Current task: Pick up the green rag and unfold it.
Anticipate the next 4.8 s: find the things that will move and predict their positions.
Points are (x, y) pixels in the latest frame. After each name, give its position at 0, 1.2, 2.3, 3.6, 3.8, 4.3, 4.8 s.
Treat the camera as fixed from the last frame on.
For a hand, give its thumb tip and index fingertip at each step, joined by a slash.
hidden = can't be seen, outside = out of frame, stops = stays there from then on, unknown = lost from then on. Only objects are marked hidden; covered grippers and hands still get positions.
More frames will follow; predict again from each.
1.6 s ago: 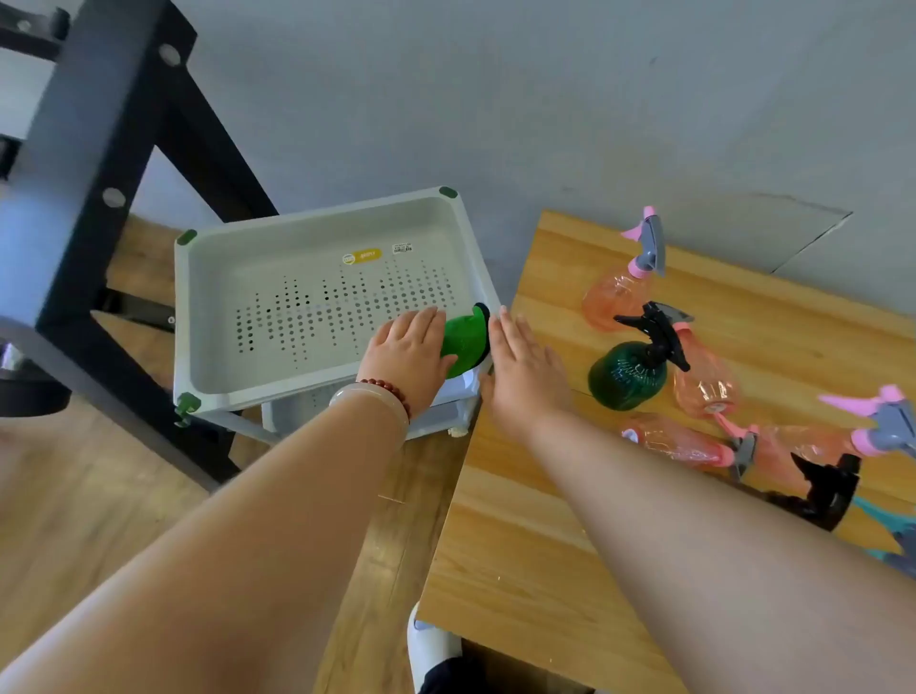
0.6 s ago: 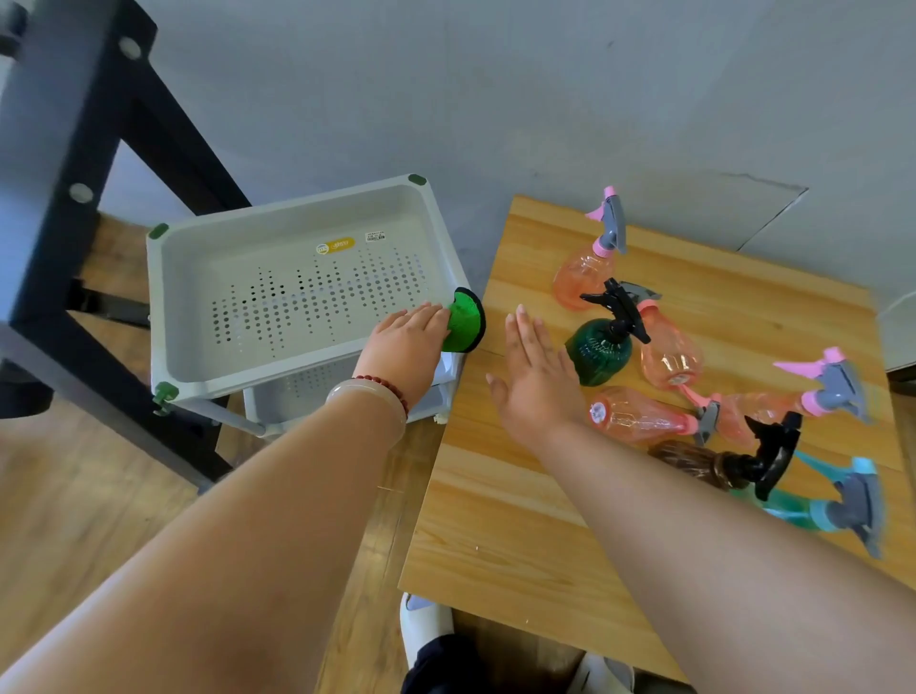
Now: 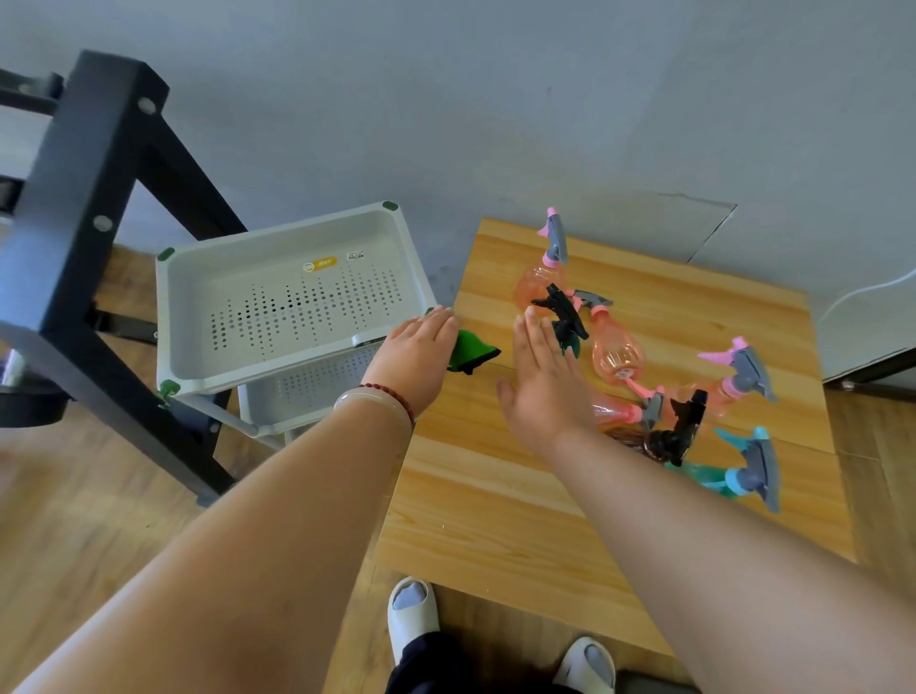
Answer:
green rag with black trim: (469, 352) (592, 487) (566, 479) (566, 493) (561, 495) (562, 498) (565, 513)
left hand: (437, 343)/(455, 300) (556, 469)/(573, 430) (551, 483)/(547, 468) (558, 491)/(561, 465) (548, 491)/(545, 464) (543, 492)/(539, 464) (544, 500)/(546, 494)
right hand: (501, 371)/(524, 311) (605, 510)/(628, 453) (577, 508)/(585, 476) (569, 524)/(578, 480) (568, 513)/(581, 478) (595, 501)/(594, 477) (579, 512)/(589, 487)

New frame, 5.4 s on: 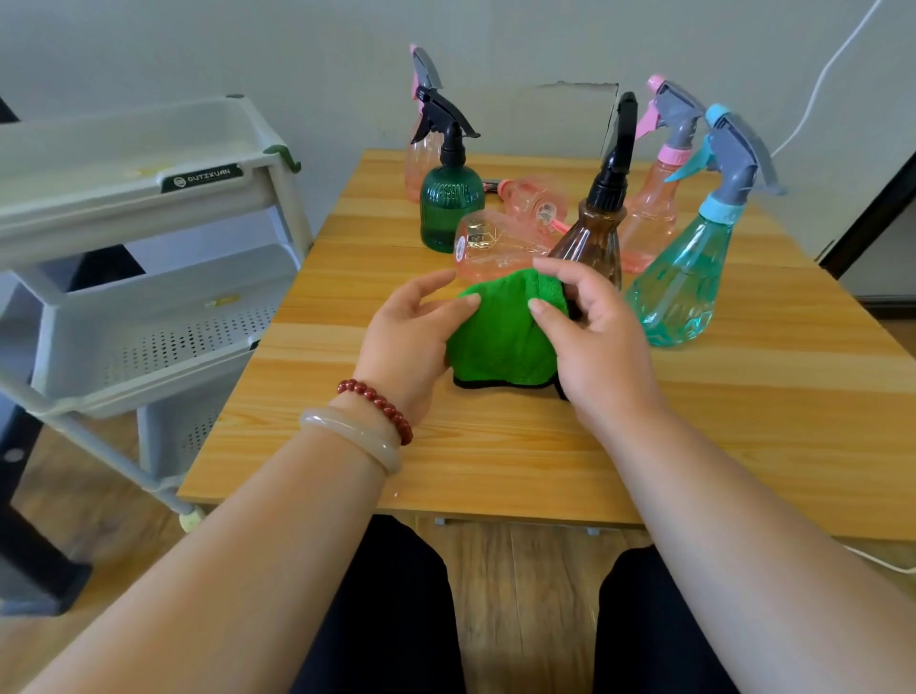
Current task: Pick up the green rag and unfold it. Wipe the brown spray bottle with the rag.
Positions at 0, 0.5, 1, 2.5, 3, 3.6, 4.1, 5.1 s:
green rag with black trim: (505, 331) (512, 331) (505, 332) (516, 323) (507, 342) (519, 333) (525, 324) (659, 323)
left hand: (471, 294)/(462, 275) (459, 298)/(467, 274) (442, 260)/(458, 288) (453, 326)/(485, 292) (480, 346)/(488, 296) (497, 322)/(502, 300) (510, 320)/(519, 292) (570, 280)/(564, 252)
right hand: (530, 299)/(530, 257) (542, 296)/(539, 261) (549, 274)/(547, 294) (599, 279)/(553, 292) (511, 354)/(520, 309) (496, 369)/(503, 285) (534, 316)/(535, 283) (641, 307)/(677, 304)

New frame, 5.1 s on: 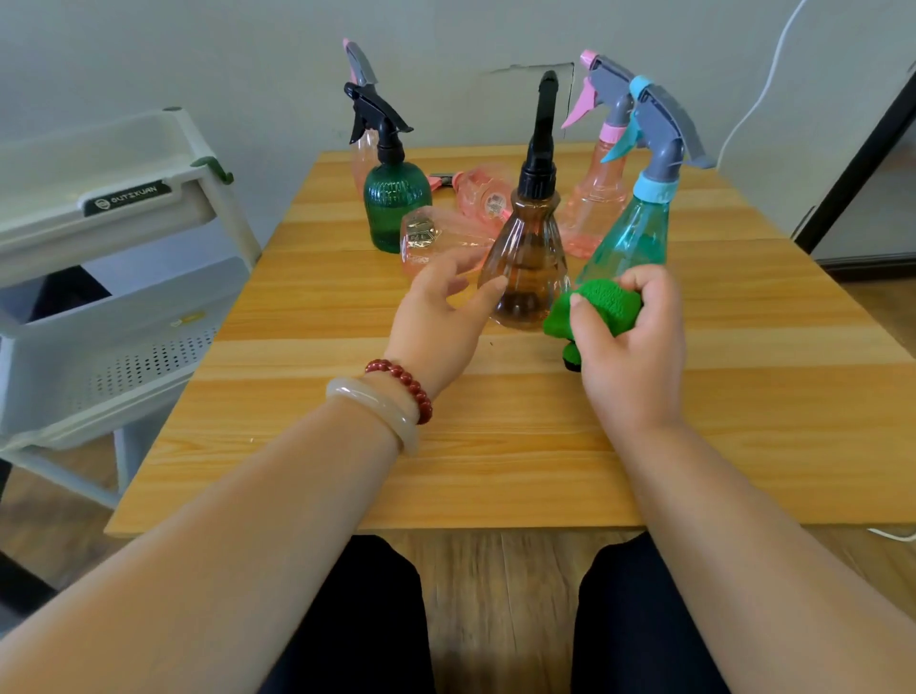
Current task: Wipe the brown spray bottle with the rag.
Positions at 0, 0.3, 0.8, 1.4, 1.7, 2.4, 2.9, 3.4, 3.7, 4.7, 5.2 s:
green rag with black trim: (594, 313) (599, 316) (597, 317) (576, 323) (528, 308) (455, 276) (529, 180) (500, 197) (491, 193) (497, 134) (522, 104)
brown spray bottle with black trigger: (528, 250) (531, 250) (511, 263) (466, 289) (432, 301) (406, 306) stops
left hand: (502, 275)/(494, 245) (562, 271)/(499, 213) (528, 292)/(499, 243) (490, 297)/(458, 233) (464, 309)/(420, 247) (418, 301)/(402, 245) (403, 127)/(403, 88) (420, 140)/(443, 118) (417, 141)/(442, 128) stops
right hand: (574, 298)/(610, 291) (580, 300)/(613, 297) (576, 302)/(609, 300) (553, 304)/(590, 300) (506, 295)/(539, 284) (427, 271)/(444, 245) (520, 180)/(526, 144) (500, 199)/(496, 152) (498, 202)/(482, 156) (494, 137)/(485, 87) (520, 106)/(518, 60)

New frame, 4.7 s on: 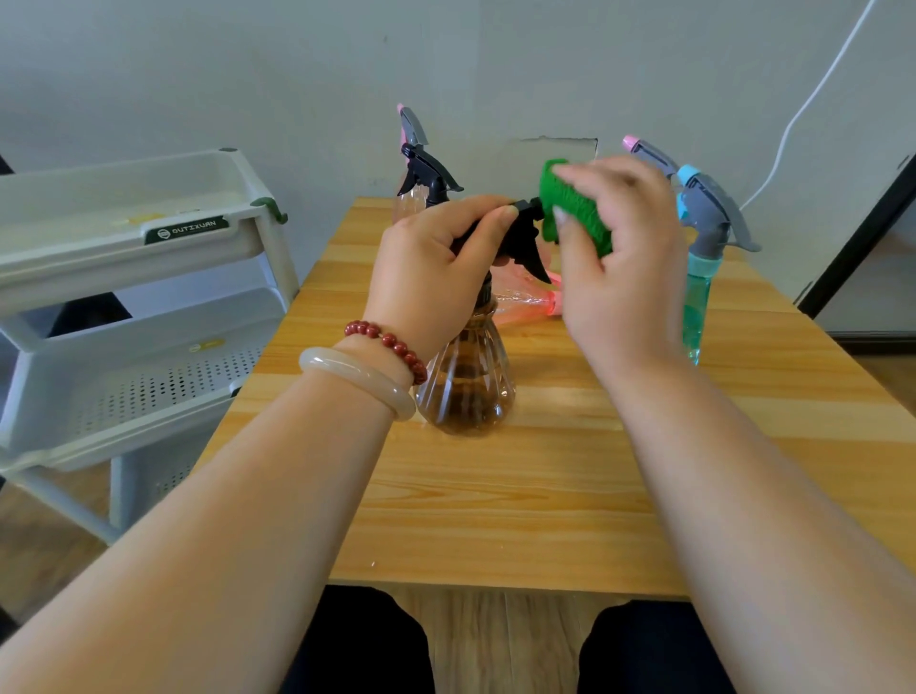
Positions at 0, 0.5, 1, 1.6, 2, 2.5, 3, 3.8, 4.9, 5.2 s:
green rag with black trim: (572, 208) (601, 185) (552, 274) (555, 241) (556, 237) (562, 263) (571, 272) (591, 248) (575, 239) (592, 249)
right hand: (571, 210)/(566, 167) (600, 186)/(600, 147) (545, 271)/(539, 239) (550, 247)/(539, 207) (552, 243)/(538, 203) (557, 267)/(540, 233) (563, 274)/(545, 243) (572, 193)/(568, 169) (533, 187)/(539, 215) (546, 209)/(545, 199)

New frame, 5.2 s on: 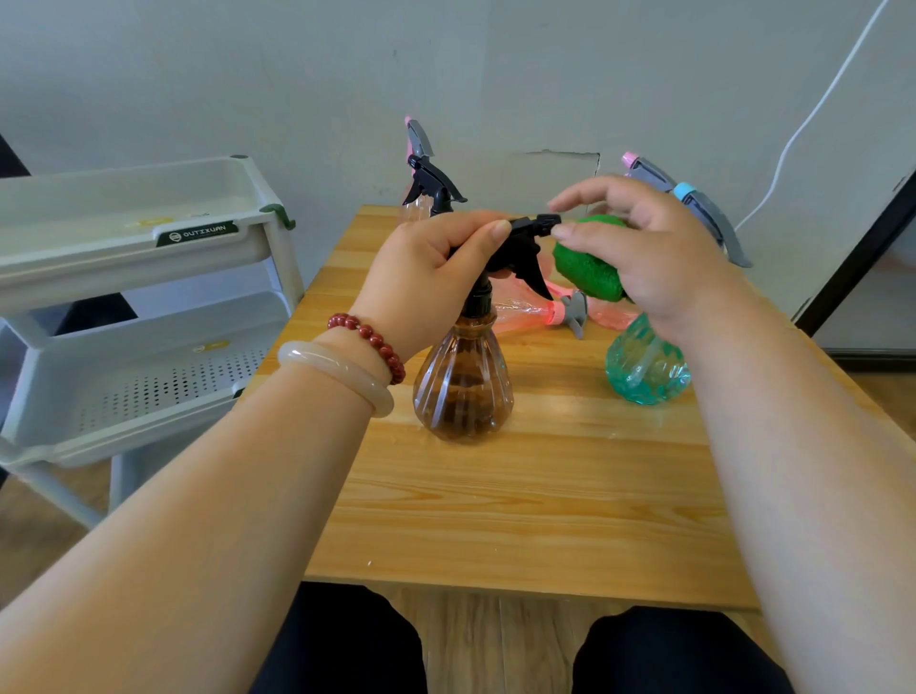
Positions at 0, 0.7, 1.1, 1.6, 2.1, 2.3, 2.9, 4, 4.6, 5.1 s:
green rag with black trim: (588, 262) (585, 269) (574, 268) (566, 262) (570, 253) (575, 244) (585, 247) (579, 262) (572, 263) (568, 267)
right hand: (546, 223)/(544, 213) (540, 206)/(531, 217) (532, 204)/(528, 232) (534, 199)/(538, 231) (539, 208)/(540, 229) (573, 186)/(568, 204) (566, 237)/(580, 223) (529, 211)/(536, 232) (536, 203)/(544, 241) (528, 200)/(538, 245)

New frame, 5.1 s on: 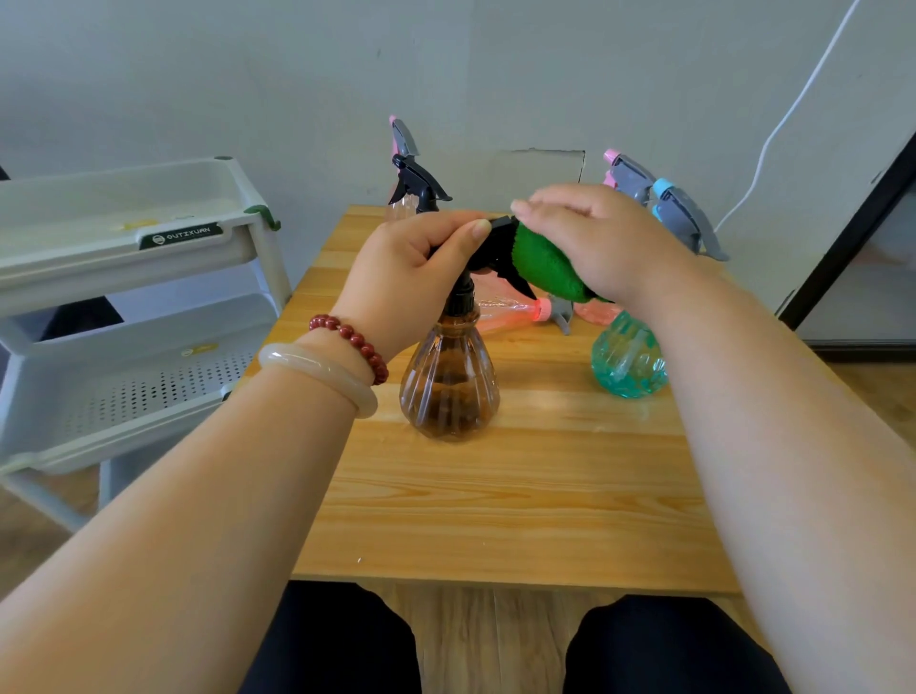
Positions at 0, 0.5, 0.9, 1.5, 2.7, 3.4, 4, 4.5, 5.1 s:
green rag with black trim: (548, 263) (544, 267) (544, 271) (576, 239) (545, 309) (468, 266) (507, 242) (473, 285) (490, 294)
brown spray bottle with black trigger: (451, 363) (451, 365) (451, 364) (451, 364) (442, 365) (429, 364) (434, 364) (436, 364) (443, 364)
left hand: (476, 219)/(504, 215) (477, 221)/(506, 214) (477, 222)/(508, 211) (477, 220)/(506, 216) (468, 220)/(499, 220) (444, 232)/(473, 268) (439, 230)/(476, 243) (439, 235)/(475, 237) (446, 238)/(470, 241)
right hand: (508, 198)/(519, 243) (514, 202)/(520, 247) (522, 211)/(528, 245) (590, 196)/(580, 209) (545, 307)/(548, 286) (476, 275)/(482, 246) (501, 235)/(510, 216) (470, 277)/(468, 254) (480, 276)/(484, 254)

